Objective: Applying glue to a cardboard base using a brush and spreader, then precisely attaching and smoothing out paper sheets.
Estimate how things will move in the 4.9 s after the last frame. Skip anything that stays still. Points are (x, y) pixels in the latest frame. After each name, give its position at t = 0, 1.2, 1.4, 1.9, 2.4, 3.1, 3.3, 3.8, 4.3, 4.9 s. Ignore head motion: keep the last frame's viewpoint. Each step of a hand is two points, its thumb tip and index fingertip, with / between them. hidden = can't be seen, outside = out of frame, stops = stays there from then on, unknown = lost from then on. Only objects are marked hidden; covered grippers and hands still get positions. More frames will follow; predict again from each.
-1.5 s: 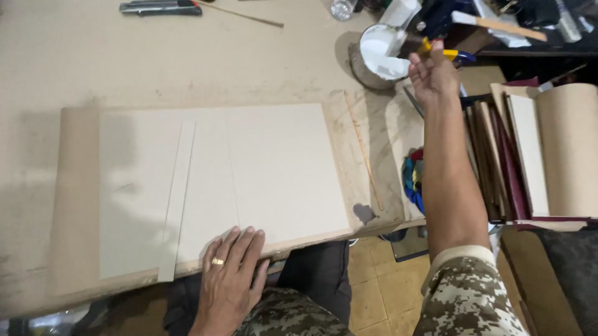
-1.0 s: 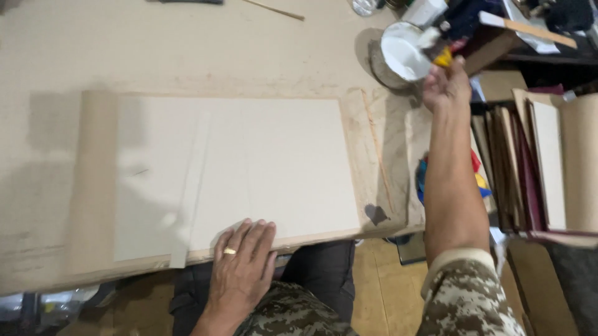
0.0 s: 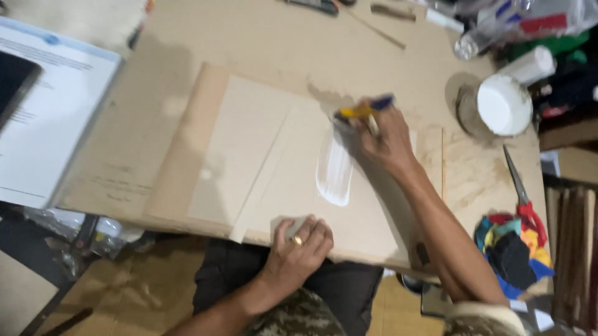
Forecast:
yellow and blue handled glue brush: (359, 110) (394, 126) (376, 173) (381, 181) (397, 186) (409, 105) (368, 193) (378, 203) (365, 209) (363, 181)
right hand: (357, 121)/(358, 107) (390, 136)/(383, 132) (371, 179)/(366, 191) (386, 200)/(374, 191) (391, 192)/(388, 204) (404, 115)/(410, 108) (366, 203)/(363, 193) (376, 210)/(374, 198) (365, 217)/(359, 207) (378, 161)/(358, 200)

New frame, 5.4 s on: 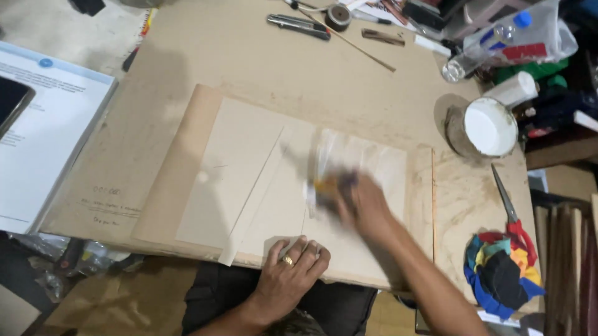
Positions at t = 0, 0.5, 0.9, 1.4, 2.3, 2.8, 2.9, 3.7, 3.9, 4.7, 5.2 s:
yellow and blue handled glue brush: (331, 184) (392, 152) (400, 195) (360, 127) (338, 288) (567, 129) (544, 124) (535, 139) (482, 160) (312, 280) (364, 277)
left hand: (312, 250)/(321, 250) (314, 257)/(322, 254) (314, 259)/(324, 253) (312, 256)/(322, 250) (315, 162)/(316, 168) (307, 161)/(324, 164) (304, 164)/(322, 166) (308, 163)/(323, 163) (315, 163)/(321, 165) (310, 164)/(320, 169) (308, 166)/(318, 169)
right hand: (332, 194)/(333, 201) (384, 153)/(380, 161) (388, 200)/(377, 199) (361, 137)/(360, 123) (330, 289)/(325, 280) (550, 129)/(557, 123) (527, 125)/(534, 123) (514, 141)/(524, 141) (451, 175)/(455, 163) (313, 284)/(308, 286) (360, 277)/(353, 270)

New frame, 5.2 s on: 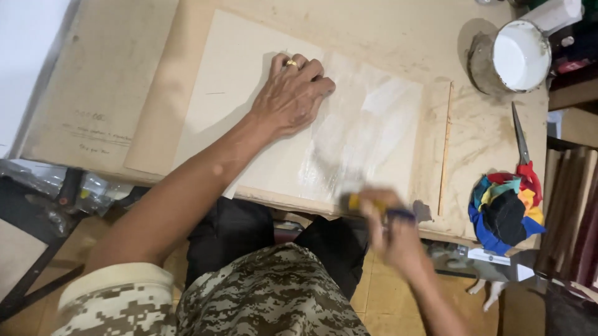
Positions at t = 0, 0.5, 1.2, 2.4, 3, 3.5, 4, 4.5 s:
yellow and blue handled glue brush: (372, 205) (353, 203) (444, 191) (431, 163) (381, 223) (441, 197) (443, 61) (445, 243)
left hand: (315, 91)/(326, 96) (320, 91)/(327, 95) (327, 130)/(325, 89) (323, 143)/(326, 86) (323, 141)/(335, 74) (328, 142)/(336, 76) (328, 141)/(331, 81) (325, 146)/(326, 86)
right hand: (369, 205)/(361, 199) (347, 205)/(346, 199) (436, 186)/(417, 191) (427, 159)/(407, 160) (370, 222)/(378, 211) (412, 201)/(418, 187) (431, 72)/(439, 60) (426, 244)/(421, 235)

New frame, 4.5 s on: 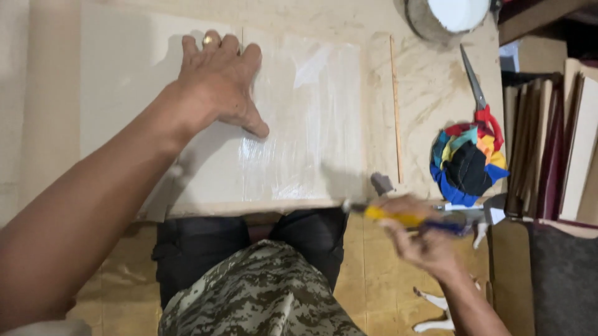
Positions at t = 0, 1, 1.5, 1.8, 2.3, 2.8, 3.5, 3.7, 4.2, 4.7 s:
yellow and blue handled glue brush: (402, 218) (300, 13) (370, 33) (347, 102) (274, 239) (376, 128) (177, 10) outside outside (385, 36)
narrow cardboard strip: (159, 205) (159, 205) (159, 205) (162, 186) (167, 153) (173, 117) (178, 139) (176, 129) (181, 127) (176, 132)
left hand: (260, 140)/(249, 71) (253, 140)/(248, 73) (257, 143)/(251, 71) (264, 139)/(255, 56) (262, 136)/(255, 58) (189, 201)/(174, 176) (183, 220)/(166, 212) (168, 215)/(164, 218) (169, 207)/(173, 206) (150, 220)/(149, 209)
right hand: (382, 223)/(377, 214) (291, 44)/(295, 26) (351, 52)/(359, 40) (348, 104)/(341, 99) (274, 232)/(262, 221) (355, 129)/(364, 114) (183, 32)/(183, 14) outside (193, 23)/(196, 3) (360, 35)/(370, 22)

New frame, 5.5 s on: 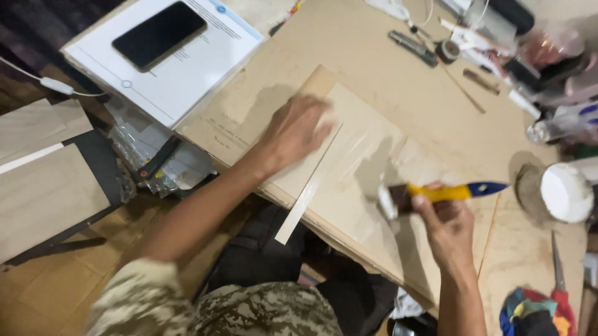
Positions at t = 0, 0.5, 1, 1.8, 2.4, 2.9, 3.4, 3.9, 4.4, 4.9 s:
yellow and blue handled glue brush: (439, 194) (366, 111) (356, 117) (555, 237) (563, 245) stops
narrow cardboard strip: (313, 184) (318, 169) (317, 167) (329, 155) (246, 108) stops
cream cardboard sheet: (420, 219) (420, 219) (420, 219) (420, 219) (420, 219) (420, 219) (423, 211) (445, 215) (465, 231) (425, 212)
left hand: (332, 127)/(328, 110) (318, 204)/(305, 198) (319, 203)/(305, 196) (309, 184)/(316, 160) (242, 100)/(246, 90) (331, 178)/(352, 160) (352, 209)/(367, 183) (348, 207)/(367, 181) (348, 210)/(373, 175) (350, 210)/(384, 176)
right hand: (416, 193)/(424, 181) (351, 124)/(354, 115) (349, 130)/(347, 123) (558, 244)/(555, 240) (493, 257)/(485, 244) (484, 242)/(482, 232) (481, 230)/(480, 226) (515, 215)/(513, 214) (526, 271)/(545, 260) (467, 246)/(466, 240)

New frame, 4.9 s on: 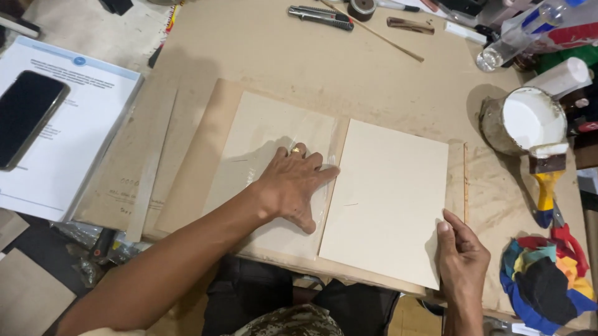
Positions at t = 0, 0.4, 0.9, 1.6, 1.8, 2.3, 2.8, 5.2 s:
cream cardboard sheet: (388, 201) (383, 201) (385, 200) (383, 193) (382, 193) (374, 202) (372, 202) (374, 220)
left hand: (306, 231)/(332, 177) (304, 231)/(331, 177) (305, 232)/(331, 176) (305, 228)/(330, 177) (305, 228)/(330, 178) (324, 243)/(330, 176) (321, 234)/(329, 174) (139, 184)/(154, 186)
right hand: (442, 223)/(443, 213) (440, 223)/(440, 212) (431, 220)/(440, 210) (430, 220)/(441, 211) (429, 221)/(439, 211) (416, 221)/(426, 213) (419, 222)/(428, 213) (434, 250)/(434, 251)

